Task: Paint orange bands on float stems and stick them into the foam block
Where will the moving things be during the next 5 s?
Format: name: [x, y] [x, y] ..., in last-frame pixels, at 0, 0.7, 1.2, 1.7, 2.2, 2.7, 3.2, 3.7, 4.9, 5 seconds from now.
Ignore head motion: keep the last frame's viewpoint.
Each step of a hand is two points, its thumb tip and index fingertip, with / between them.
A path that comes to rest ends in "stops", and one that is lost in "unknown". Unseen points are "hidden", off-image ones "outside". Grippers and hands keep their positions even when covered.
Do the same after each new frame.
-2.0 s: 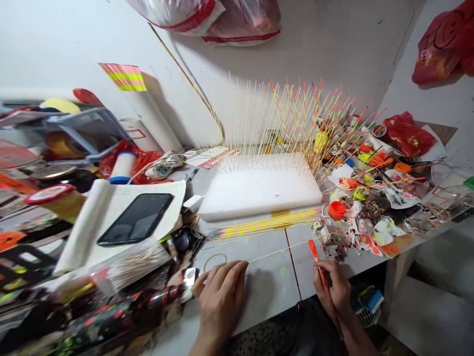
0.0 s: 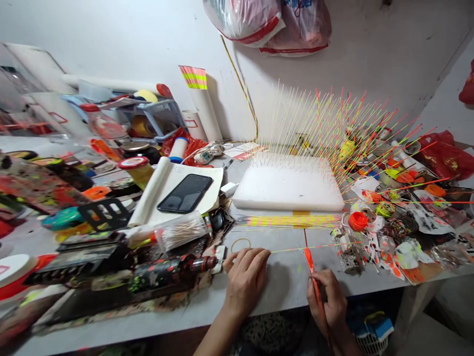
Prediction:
orange paintbrush: [317, 291] [317, 294] [306, 293] [308, 292] [294, 299] [290, 296] [286, 306] [276, 302] [263, 307] [263, 307]
thin yellow-banded float stem: [299, 249] [301, 249] [301, 250] [302, 250] [290, 251] [289, 253] [289, 253] [289, 253] [283, 255] [282, 254]
left hand: [264, 256]/[270, 254] [263, 257]/[271, 254] [265, 256]/[272, 255] [265, 256]/[272, 256] [245, 261]/[255, 259] [245, 262]/[255, 259] [245, 262]/[255, 259] [244, 263]/[254, 260] [237, 265]/[247, 260] [236, 266]/[247, 261]
right hand: [315, 281]/[311, 279] [314, 286]/[310, 283] [304, 283]/[299, 280] [305, 286]/[301, 282] [292, 292]/[287, 289] [288, 287]/[283, 283] [284, 299]/[278, 295] [275, 292]/[269, 288] [262, 295]/[254, 292] [262, 295]/[255, 291]

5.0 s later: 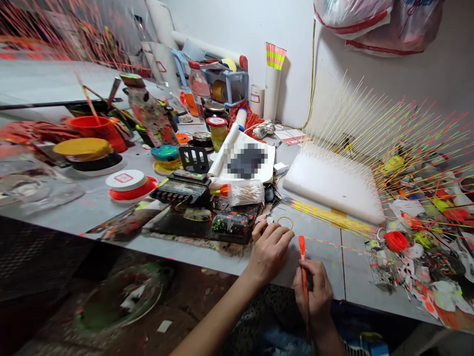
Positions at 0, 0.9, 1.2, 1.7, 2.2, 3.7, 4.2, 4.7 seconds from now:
orange paintbrush: [305, 282] [299, 289] [292, 284] [292, 278] [292, 286] [404, 294] hidden hidden
thin yellow-banded float stem: [329, 243] [328, 244] [323, 242] [324, 242] [323, 243] [372, 151] stops
left hand: [286, 238]/[295, 237] [283, 236]/[291, 235] [277, 236]/[286, 233] [276, 237]/[286, 233] [275, 237]/[285, 233] [364, 189]/[363, 189] [361, 192]/[360, 193] [361, 194]/[359, 192]
right hand: [304, 271]/[300, 266] [297, 279]/[294, 273] [290, 275]/[286, 268] [292, 270]/[287, 262] [292, 281]/[286, 274] [399, 292]/[396, 293] unknown

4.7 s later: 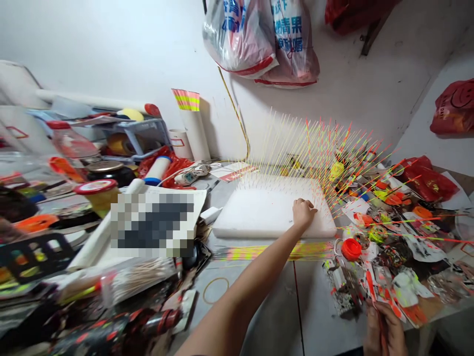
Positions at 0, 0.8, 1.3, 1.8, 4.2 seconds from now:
orange paintbrush: hidden [391, 282] [378, 245] [381, 258] [441, 347]
left hand: [315, 210]/[313, 209] [264, 248]/[265, 253] [263, 246]/[264, 251] [264, 246]/[265, 250] [251, 309]/[264, 309]

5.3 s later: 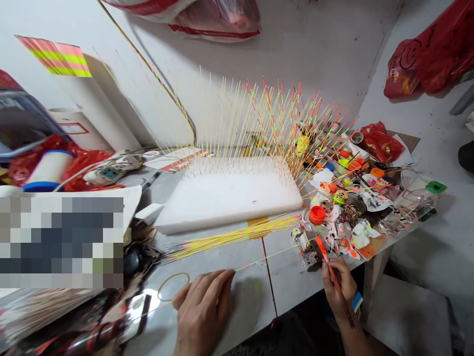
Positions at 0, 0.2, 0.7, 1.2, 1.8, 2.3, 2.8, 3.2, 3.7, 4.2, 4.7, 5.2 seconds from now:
orange paintbrush: [334, 277] [333, 276] [328, 278] [327, 277] [332, 283] [315, 287] [314, 287] [311, 294] [302, 293] [304, 294] [289, 300] [291, 298]
thin yellow-banded float stem: [270, 257] [269, 256] [269, 256] [269, 256] [264, 260] [253, 264] [253, 265] [252, 265] stops
left hand: [228, 276]/[234, 272] [229, 275]/[235, 272] [228, 276]/[234, 271] [229, 276]/[235, 273] [220, 282]/[229, 274] [202, 291]/[210, 284] [204, 289]/[209, 284] [203, 290]/[209, 285] [202, 291]/[210, 286] stops
right hand: [326, 266]/[328, 266] [326, 265]/[327, 266] [323, 270]/[322, 270] [322, 268]/[321, 268] [326, 275]/[325, 274] [311, 279]/[309, 277] [311, 275]/[308, 274] [308, 285]/[305, 285] [299, 285]/[296, 284] [301, 287]/[298, 286] [288, 291]/[282, 292] [289, 292]/[286, 291]

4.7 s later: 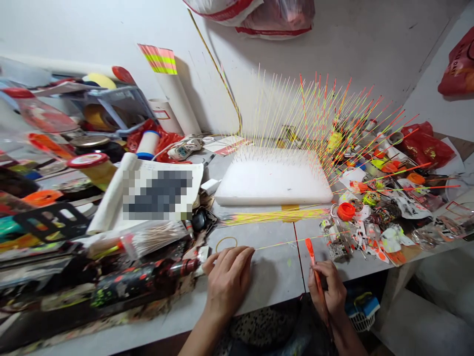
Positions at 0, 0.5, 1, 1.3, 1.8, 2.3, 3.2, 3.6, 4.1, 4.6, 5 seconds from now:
orange paintbrush: [318, 279] [320, 278] [306, 283] [306, 282] [300, 290] [294, 287] [279, 292] [281, 292] [272, 301] [269, 296] [268, 297]
thin yellow-banded float stem: [285, 243] [286, 244] [285, 244] [285, 245] [286, 246] [285, 245] [286, 247] [288, 247] [273, 248] stops
left hand: [247, 255]/[255, 251] [247, 255]/[255, 251] [246, 256]/[255, 252] [246, 256]/[255, 253] [245, 256]/[254, 254] [245, 258]/[254, 254] [246, 259]/[254, 256] [246, 259]/[255, 256] [222, 265]/[235, 259] stops
right hand: [317, 271]/[312, 270] [318, 272]/[315, 271] [305, 277]/[301, 275] [304, 275]/[300, 272] [299, 286]/[294, 284] [292, 278]/[288, 277] [278, 286]/[274, 283] [280, 287]/[276, 283] [270, 296]/[263, 296] [266, 290]/[261, 285] [267, 293]/[261, 289]

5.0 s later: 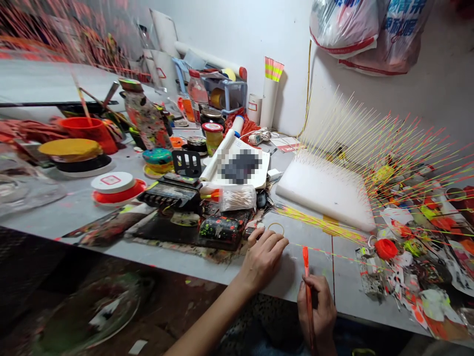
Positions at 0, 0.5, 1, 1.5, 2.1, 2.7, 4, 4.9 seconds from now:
orange paintbrush: [309, 292] [295, 289] [295, 288] [289, 294] [281, 287] [283, 292] [297, 316] [349, 295]
thin yellow-banded float stem: [324, 252] [322, 253] [323, 252] [320, 251] [314, 250] [315, 251] [324, 250] [372, 156]
left hand: [280, 245]/[289, 244] [278, 245]/[287, 245] [277, 244]/[286, 245] [271, 243]/[281, 242] [265, 243]/[276, 240] [263, 244]/[276, 239] [279, 237]/[283, 241] [356, 204]/[356, 204]
right hand: [307, 287]/[304, 281] [294, 284]/[290, 278] [294, 281]/[290, 276] [288, 293]/[283, 287] [281, 279]/[277, 273] [283, 289]/[277, 284] [298, 314]/[294, 323] [348, 297]/[347, 298]

